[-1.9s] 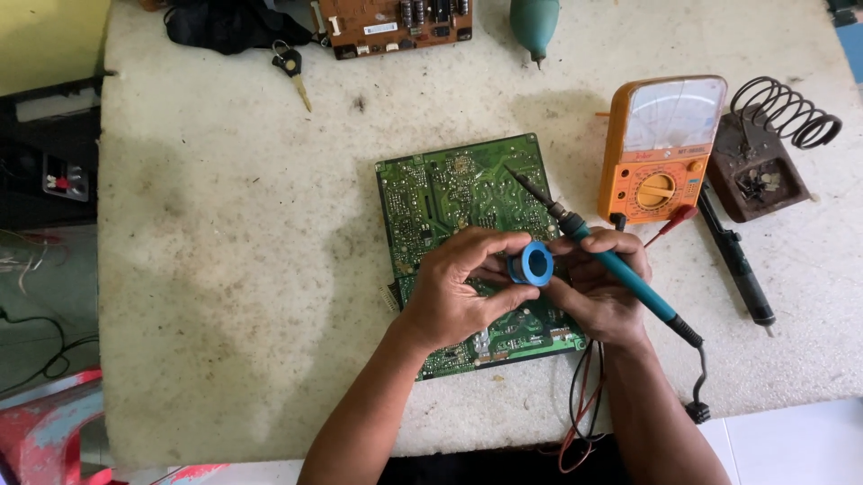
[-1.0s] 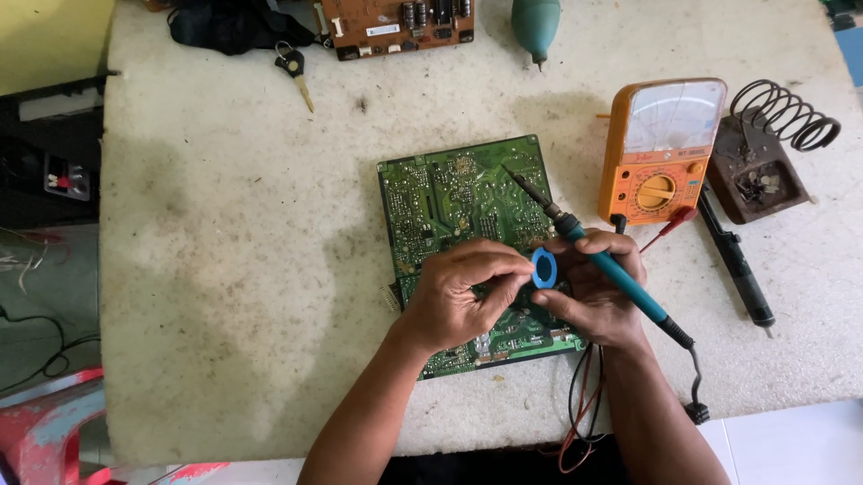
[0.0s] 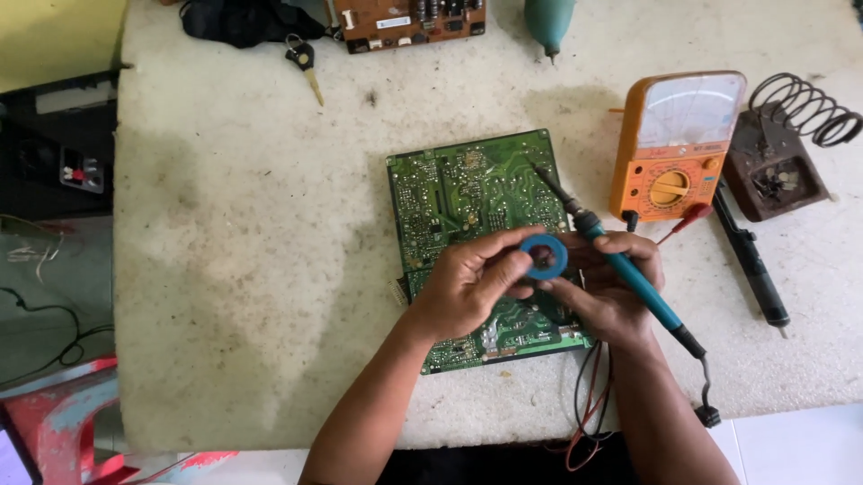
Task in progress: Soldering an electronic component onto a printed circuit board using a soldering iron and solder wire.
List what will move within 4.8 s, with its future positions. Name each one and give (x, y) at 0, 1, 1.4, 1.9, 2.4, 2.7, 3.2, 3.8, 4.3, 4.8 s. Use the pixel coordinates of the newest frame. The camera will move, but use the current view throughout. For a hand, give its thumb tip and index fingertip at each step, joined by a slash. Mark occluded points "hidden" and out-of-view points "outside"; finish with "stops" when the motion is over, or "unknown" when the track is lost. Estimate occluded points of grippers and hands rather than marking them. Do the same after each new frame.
teal soldering iron: (618, 263) (618, 258) (622, 257) (642, 239) (630, 246) (634, 252) (651, 254) (639, 253) (677, 240) (665, 233)
blue solder wire spool: (542, 256) (541, 257) (546, 255) (559, 258) (560, 265) (544, 267) (495, 285) (474, 267) (444, 231) (466, 229)
left hand: (527, 269)/(547, 237) (514, 252)/(534, 242) (524, 259)/(539, 256) (544, 274)/(556, 282) (557, 284)/(538, 274) (544, 278)/(530, 270) (491, 287)/(526, 264) (506, 272)/(516, 265) (468, 222)/(471, 221) (489, 215)/(492, 218)
right hand: (546, 289)/(606, 242) (550, 279)/(605, 241) (557, 276)/(608, 240) (557, 288)/(634, 223) (567, 276)/(621, 233) (570, 263)/(624, 228) (574, 268)/(644, 234) (573, 274)/(633, 239) (686, 247)/(665, 216) (665, 237)/(659, 225)

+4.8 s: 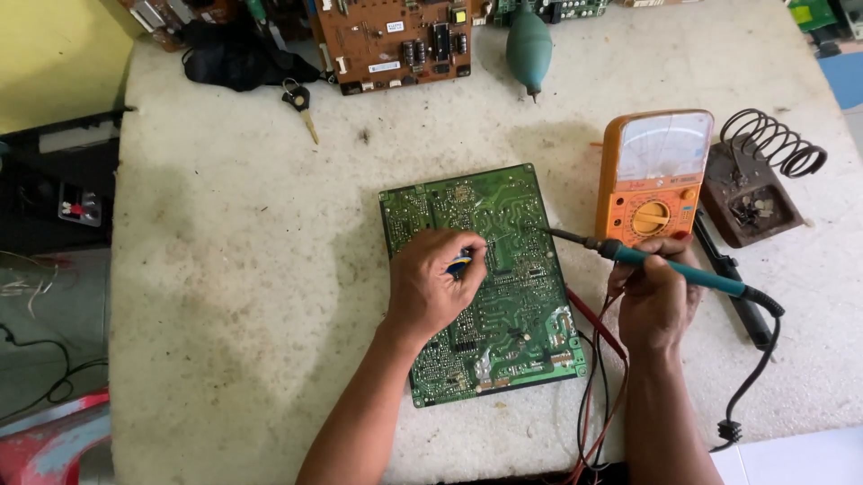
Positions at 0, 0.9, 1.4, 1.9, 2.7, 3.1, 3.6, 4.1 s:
right hand: (650, 267)/(644, 255) (630, 258)/(621, 247) (629, 258)/(620, 247) (635, 258)/(624, 248) (631, 258)/(620, 249) (630, 258)/(618, 250) (643, 260)/(630, 251) (636, 260)/(624, 252)

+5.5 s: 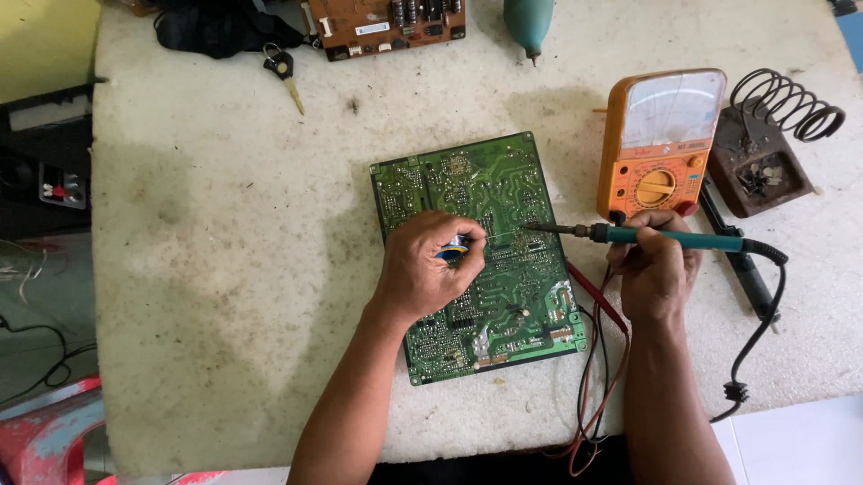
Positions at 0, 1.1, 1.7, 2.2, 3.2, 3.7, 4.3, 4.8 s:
teal soldering iron: (650, 237) (653, 238) (651, 238) (630, 241) (625, 240) stops
blue solder wire spool: (453, 249) (452, 249) (452, 251) (427, 243) (430, 245) (427, 241) stops
left hand: (483, 237)/(483, 240) (480, 239)/(484, 244) (481, 241)/(482, 244) (457, 241)/(455, 238) (460, 238)/(458, 239) (455, 236)/(456, 234) stops
right hand: (645, 234)/(630, 225) (650, 232)/(635, 225) (646, 233)/(631, 226) (623, 239)/(610, 230) (617, 241)/(605, 230) stops

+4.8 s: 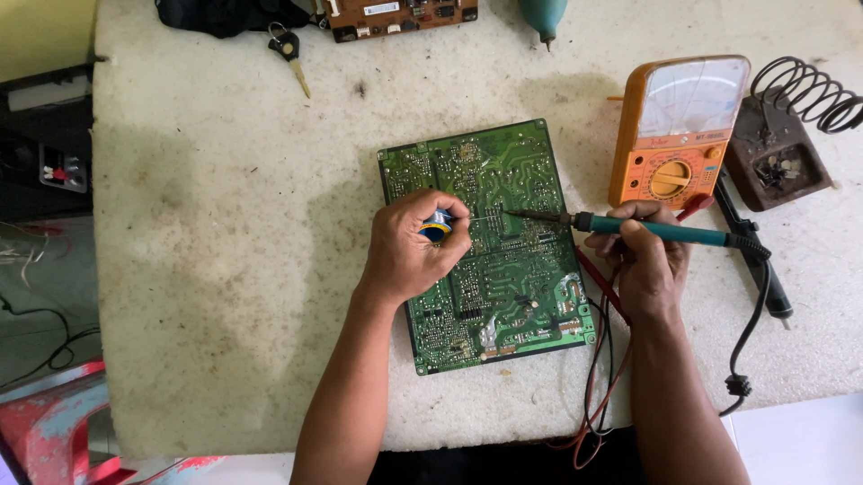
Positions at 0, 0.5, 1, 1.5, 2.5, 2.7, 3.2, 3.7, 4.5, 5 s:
left hand: (466, 219)/(466, 218) (468, 218)/(466, 217) (466, 216)/(466, 215) (465, 211)/(464, 210) (466, 208)/(465, 207) (464, 208)/(462, 206) (466, 208)/(464, 207) (460, 203)/(462, 199) (456, 213)/(458, 206) (458, 213)/(460, 206)

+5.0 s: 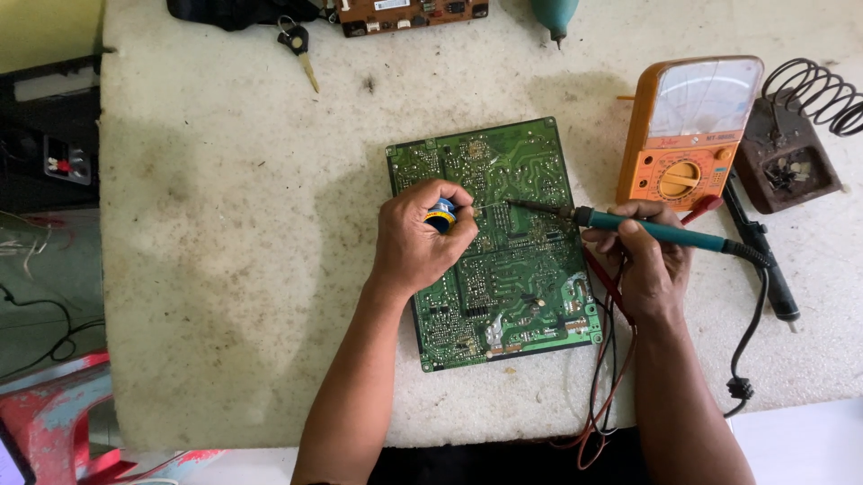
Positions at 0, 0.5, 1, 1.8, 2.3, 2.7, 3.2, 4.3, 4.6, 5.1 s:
teal soldering iron: (634, 226) (632, 225) (631, 227) (655, 268) (646, 264) stops
blue solder wire spool: (441, 216) (439, 215) (440, 216) (453, 233) stops
left hand: (466, 210)/(469, 203) (464, 209)/(469, 204) (466, 209)/(468, 205) (478, 229)/(480, 233) stops
right hand: (626, 222)/(613, 213) (623, 222)/(612, 213) (622, 225)/(612, 214) (653, 266)/(643, 251) (639, 260)/(629, 249) stops

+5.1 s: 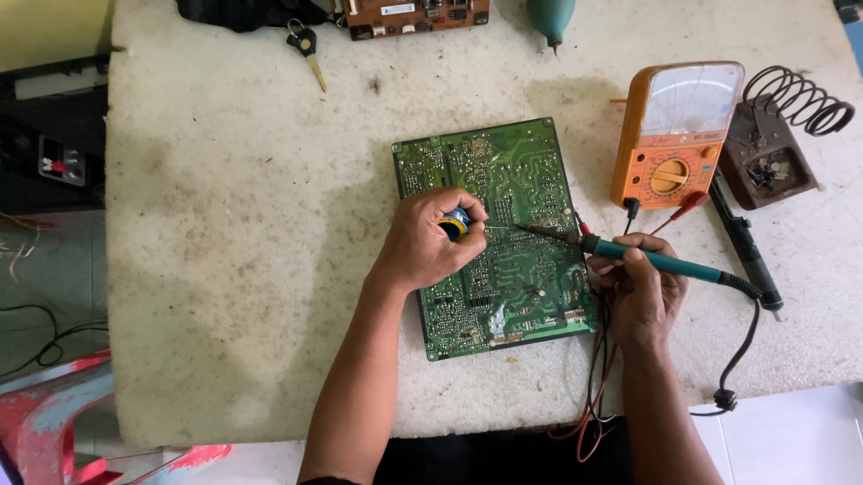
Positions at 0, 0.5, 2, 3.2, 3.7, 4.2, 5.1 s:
teal soldering iron: (636, 256) (636, 257) (623, 264) stops
blue solder wire spool: (454, 224) (455, 223) (441, 219) (442, 224) stops
left hand: (481, 225)/(480, 222) (481, 225)/(480, 222) (468, 224)/(467, 221) (470, 229)/(468, 227) (470, 230)/(468, 225) (464, 235)/(463, 230) (465, 235)/(465, 232)

